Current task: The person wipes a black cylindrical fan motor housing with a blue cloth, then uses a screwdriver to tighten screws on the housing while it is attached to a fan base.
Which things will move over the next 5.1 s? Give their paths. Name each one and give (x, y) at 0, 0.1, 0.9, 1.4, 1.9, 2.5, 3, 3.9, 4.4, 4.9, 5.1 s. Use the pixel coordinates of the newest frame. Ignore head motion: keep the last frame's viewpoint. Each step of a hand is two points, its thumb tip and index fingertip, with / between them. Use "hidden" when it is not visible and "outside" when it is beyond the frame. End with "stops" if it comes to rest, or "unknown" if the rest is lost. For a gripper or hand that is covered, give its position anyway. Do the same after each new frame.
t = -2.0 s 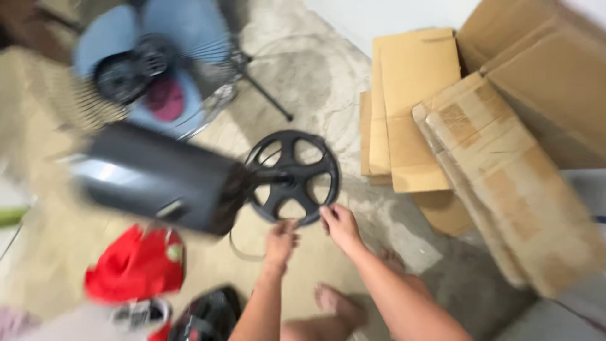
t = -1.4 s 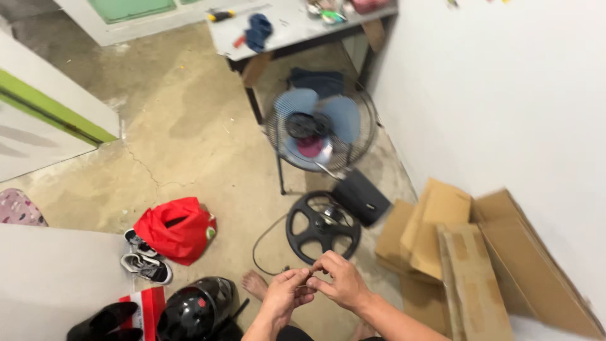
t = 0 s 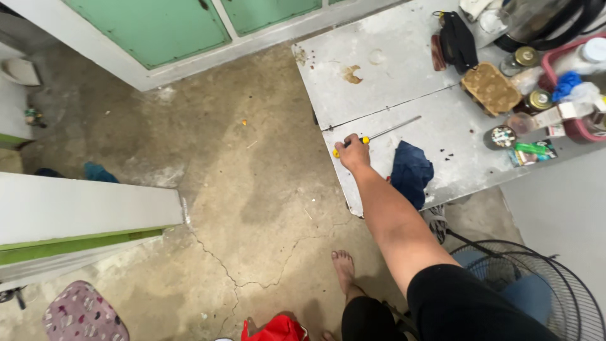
yellow and black screwdriver: (375, 135) (372, 143) outside hidden hidden hidden hidden hidden hidden hidden hidden
small metal screw: hidden hidden (340, 271) outside outside outside outside outside outside outside outside
right hand: (338, 144)/(349, 139) (339, 152)/(349, 151) outside outside outside outside outside outside outside outside outside

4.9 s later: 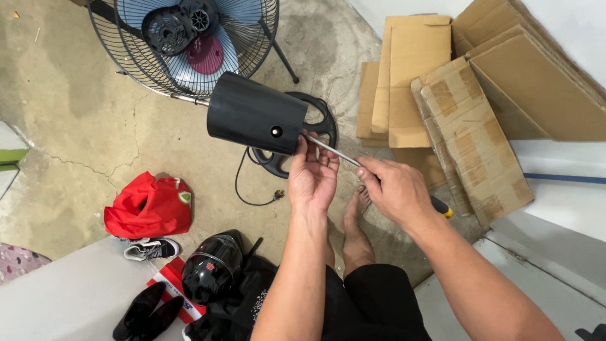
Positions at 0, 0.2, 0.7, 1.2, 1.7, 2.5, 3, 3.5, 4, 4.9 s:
black cylindrical fan motor housing: (257, 114) (257, 114) (257, 114) (266, 121) (261, 122) (263, 129) (256, 128) (250, 129) (254, 125) (253, 121)
left hand: (300, 141)/(305, 136) (301, 138)/(304, 132) (305, 146)/(312, 142) (283, 168)/(270, 96) (274, 168)/(289, 101) (274, 138)/(287, 105) (273, 136)/(281, 101) (267, 135)/(276, 99) (269, 166)/(282, 102) (264, 163)/(295, 106)
right hand: (360, 171)/(359, 162) (360, 171)/(358, 161) (358, 166)/(358, 155) (360, 169)/(364, 157) (360, 167)/(366, 164) (368, 164)/(369, 158) (371, 167)/(371, 159) (370, 165)/(370, 160) (362, 174)/(368, 165) (352, 168)/(359, 162)

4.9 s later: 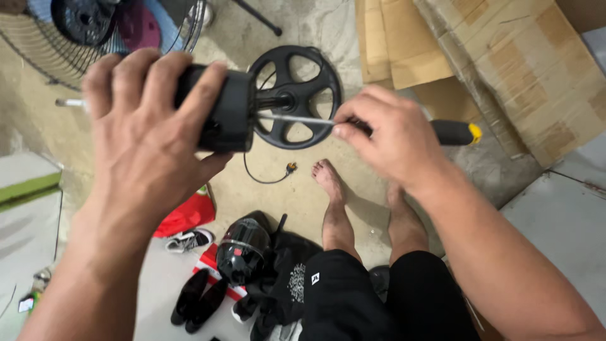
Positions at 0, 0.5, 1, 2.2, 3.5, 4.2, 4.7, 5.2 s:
yellow and black screwdriver: (369, 125) (369, 128) (366, 125) (396, 114) (380, 112) (384, 112) (395, 115) (393, 117)
black cylindrical fan motor housing: (180, 104) (187, 113) (182, 117) (180, 116) (176, 113) (171, 118) (178, 114) (179, 112)
left hand: (218, 153)/(223, 66) (229, 151)/(231, 66) (234, 148)/(205, 57) (199, 121)/(176, 60) (204, 117)/(177, 58) (199, 130)/(166, 61) (216, 132)/(175, 59) (215, 122)/(203, 63)
right hand: (336, 130)/(343, 119) (342, 132)/(347, 121) (343, 129)/(347, 119) (373, 120)/(374, 111) (356, 116)/(359, 108) (364, 115)/(366, 108) (367, 107)/(370, 110) (369, 113)/(370, 111)

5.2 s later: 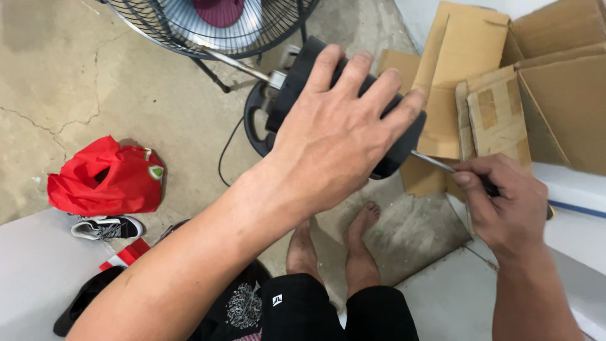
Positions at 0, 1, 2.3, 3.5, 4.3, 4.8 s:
yellow and black screwdriver: (483, 184) (466, 178) (477, 172) (478, 162) (476, 163) (474, 166)
black cylindrical fan motor housing: (347, 109) (350, 108) (354, 110) (351, 100) stops
left hand: (375, 133)/(417, 88) (374, 150)/(351, 131) (379, 156)/(361, 127) (373, 140)/(360, 115) stops
right hand: (461, 172)/(462, 171) (452, 168)/(453, 167) (463, 166)/(461, 159) (455, 160)/(460, 150) (456, 157)/(460, 152) (457, 156)/(454, 157)

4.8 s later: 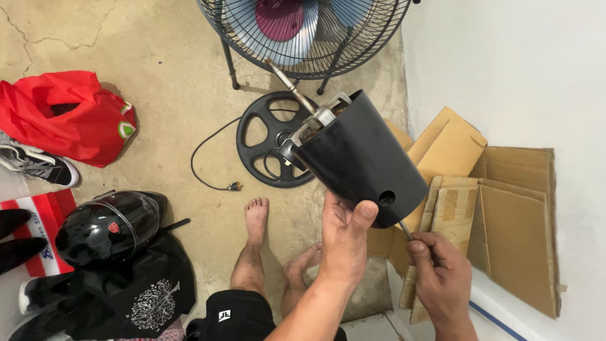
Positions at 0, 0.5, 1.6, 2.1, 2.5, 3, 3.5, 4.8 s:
yellow and black screwdriver: (424, 255) (422, 253) (420, 254) (430, 253) (442, 258) (441, 256) (444, 258) (437, 261)
black cylindrical fan motor housing: (361, 161) (362, 159) (365, 160) (368, 149) (382, 158) (401, 169) stops
left hand: (368, 206)/(360, 174) (370, 204)/(359, 170) (370, 207)/(360, 172) (363, 194)/(372, 172) (366, 192)/(384, 173) (393, 206)/(393, 186) (384, 196)/(395, 182) (404, 214)/(402, 189)
right hand: (414, 241)/(411, 240) (407, 246)/(415, 239) (412, 236)/(407, 235) (416, 241)/(418, 236) (425, 240)/(428, 237) (428, 237)/(429, 234) (430, 239)/(431, 236) (424, 242)/(424, 239)

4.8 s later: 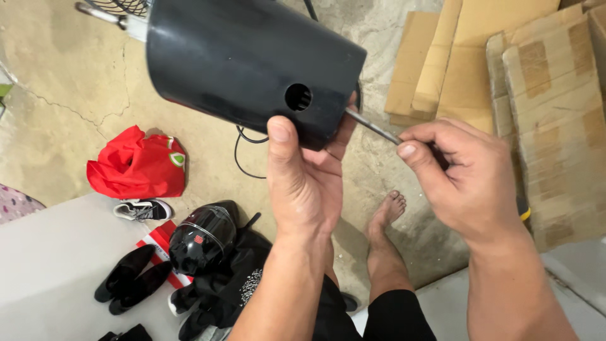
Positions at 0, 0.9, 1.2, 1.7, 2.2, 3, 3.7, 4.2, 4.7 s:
yellow and black screwdriver: (437, 162) (459, 166) (458, 159) (478, 165) (496, 165) (506, 165) (506, 166) (501, 162) (501, 179)
black cylindrical fan motor housing: (254, 64) (252, 73) (256, 71) (278, 69) (269, 63) (273, 59) (272, 61) (278, 57) (289, 67)
left hand: (277, 128)/(309, 88) (260, 138)/(282, 85) (260, 139)/(286, 88) (289, 138)/(307, 98) (279, 134)/(319, 88) (284, 127)/(318, 83) (285, 127)/(318, 83) (290, 127)/(324, 85) (299, 136)/(341, 100)
right hand: (403, 144)/(407, 139) (433, 145)/(431, 144) (432, 146)/(430, 142) (427, 154)/(440, 140) (424, 146)/(434, 133) (422, 143)/(427, 135) (416, 142)/(419, 132) (416, 141)/(427, 130) (411, 155)/(422, 133)

